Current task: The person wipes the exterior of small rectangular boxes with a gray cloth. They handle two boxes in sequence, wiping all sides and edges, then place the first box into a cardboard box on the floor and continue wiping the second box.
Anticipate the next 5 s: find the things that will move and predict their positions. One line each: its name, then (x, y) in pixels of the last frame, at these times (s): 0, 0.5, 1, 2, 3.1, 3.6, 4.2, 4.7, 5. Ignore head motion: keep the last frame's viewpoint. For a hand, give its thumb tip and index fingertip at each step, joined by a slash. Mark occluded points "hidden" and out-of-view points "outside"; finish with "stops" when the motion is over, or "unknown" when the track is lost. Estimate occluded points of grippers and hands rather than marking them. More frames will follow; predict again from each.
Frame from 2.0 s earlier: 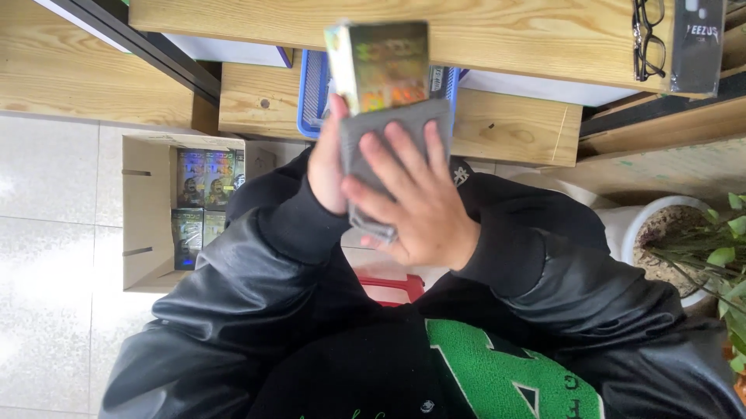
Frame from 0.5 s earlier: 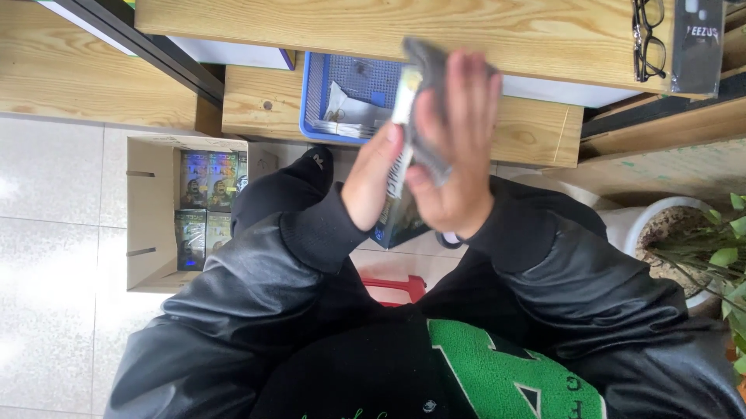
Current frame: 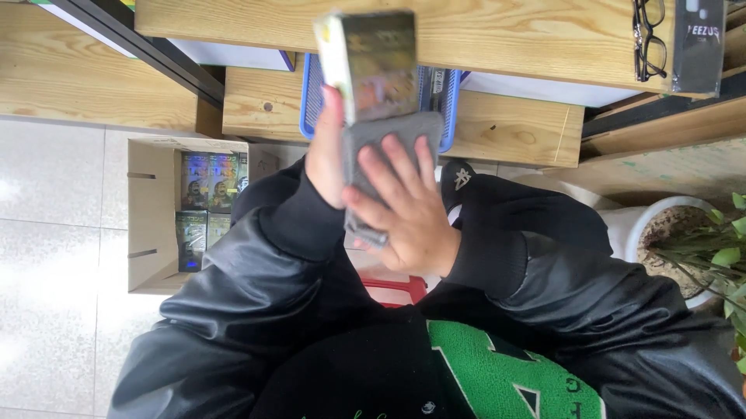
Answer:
shiny holographic rectangular box: (375, 107) (418, 176) (430, 176) (387, 138) (368, 123) (389, 165) (364, 134) (409, 175) (407, 160)
gray cloth: (392, 172) (447, 100) (492, 81) (379, 190) (367, 184) (419, 107) (396, 142) (457, 84) (453, 76)
left hand: (322, 88)/(398, 75) (412, 148)/(443, 129) (423, 152)/(443, 104) (366, 100)/(370, 64) (339, 83)/(343, 52) (380, 115)/(364, 63) (370, 99)/(364, 73) (425, 145)/(410, 102) (379, 111)/(383, 103)
right hand: (353, 242)/(344, 195) (437, 138)/(451, 58) (551, 48)/(483, 36) (385, 270)/(357, 218) (386, 265)/(355, 214) (421, 187)/(406, 118) (397, 218)/(388, 147) (466, 158)/(473, 62) (468, 130)/(468, 44)

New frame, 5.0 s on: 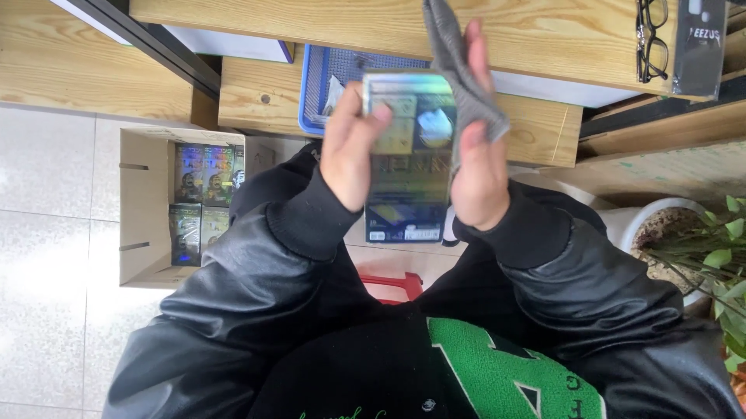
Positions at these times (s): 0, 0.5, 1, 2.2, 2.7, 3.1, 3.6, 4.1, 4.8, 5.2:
shiny holographic rectangular box: (409, 157) (376, 108) (410, 126) (415, 170) (412, 164) (377, 99) (411, 159) (435, 160) (430, 181) (423, 188)
gray cloth: (460, 72) (435, 99) (413, 152) (443, 116) (432, 104) (388, 181) (436, 85) (512, 103) (479, 133) (472, 151)
left hand: (382, 107)/(386, 99) (305, 88)/(373, 60) (362, 124)/(420, 121) (405, 136)/(442, 131) (398, 125)/(427, 144) (315, 73)/(391, 57) (388, 118)/(428, 119) (423, 152)/(440, 100) (425, 172)/(446, 129) (432, 162)/(449, 145)
right hand: (475, 128)/(476, 40) (442, 156)/(427, 86) (377, 242)/(344, 181) (403, 187)/(394, 104) (412, 172)/(419, 81) (354, 250)/(328, 207) (421, 138)/(421, 63) (549, 118)/(472, 58) (496, 159)/(450, 99) (485, 176)/(440, 115)

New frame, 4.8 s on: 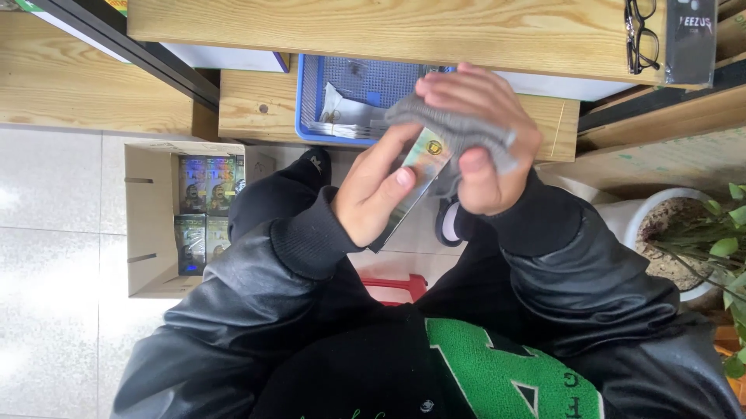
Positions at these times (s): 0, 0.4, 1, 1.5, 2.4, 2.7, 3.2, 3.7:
shiny holographic rectangular box: (415, 180) (411, 188) (366, 118) (404, 175) (297, 81) (342, 103) (385, 138) (393, 153)
gray cloth: (457, 130) (450, 149) (452, 108) (407, 92) (408, 153) (422, 152) (464, 111) (461, 111)
left hand: (407, 172)/(430, 129) (417, 162)/(436, 144) (306, 83)/(365, 57) (389, 135)/(395, 94) (339, 117)/(311, 76) (402, 131)/(355, 75) (413, 162)/(425, 131) (401, 158)/(412, 107)
right hand: (473, 155)/(428, 99) (462, 172)/(419, 115) (452, 147)/(403, 92) (390, 162)/(386, 82) (458, 103)/(392, 80) (456, 113)/(410, 89) (514, 77)/(441, 42) (506, 70)/(451, 52)

